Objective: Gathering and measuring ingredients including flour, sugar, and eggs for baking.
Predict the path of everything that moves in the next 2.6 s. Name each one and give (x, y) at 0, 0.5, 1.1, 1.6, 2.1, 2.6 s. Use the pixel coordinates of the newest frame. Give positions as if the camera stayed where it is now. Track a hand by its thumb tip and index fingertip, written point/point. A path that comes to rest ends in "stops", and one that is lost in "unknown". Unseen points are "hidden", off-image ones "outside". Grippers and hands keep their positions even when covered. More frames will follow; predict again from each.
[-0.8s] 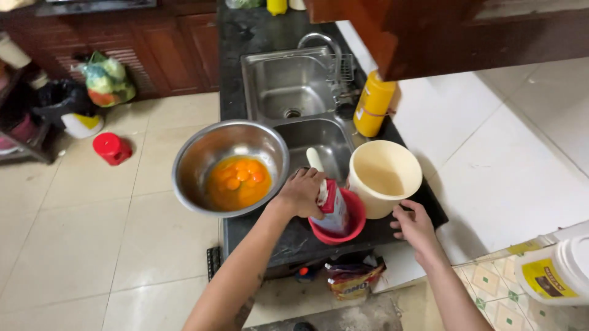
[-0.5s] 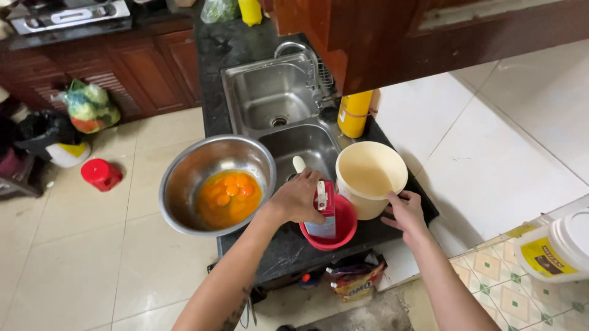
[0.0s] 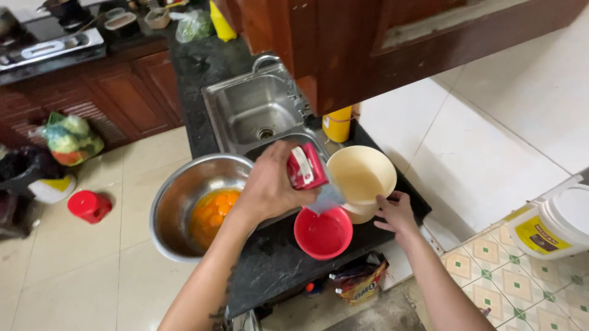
red and white milk carton: (313, 177) (358, 170) (361, 176) stops
red plastic scoop with white handle: (323, 231) (323, 231) (323, 231) (340, 244) (390, 252) (405, 217)
left hand: (314, 200)/(301, 146) (362, 176)/(352, 140) (303, 206)/(313, 193) (314, 217)/(316, 215) (356, 252)/(347, 236) (384, 230)/(374, 224)
right hand: (379, 195)/(389, 194) (373, 197)/(384, 195) (381, 216)/(383, 218) (360, 262)/(357, 262) (444, 240)/(433, 242) (467, 194)/(458, 187)

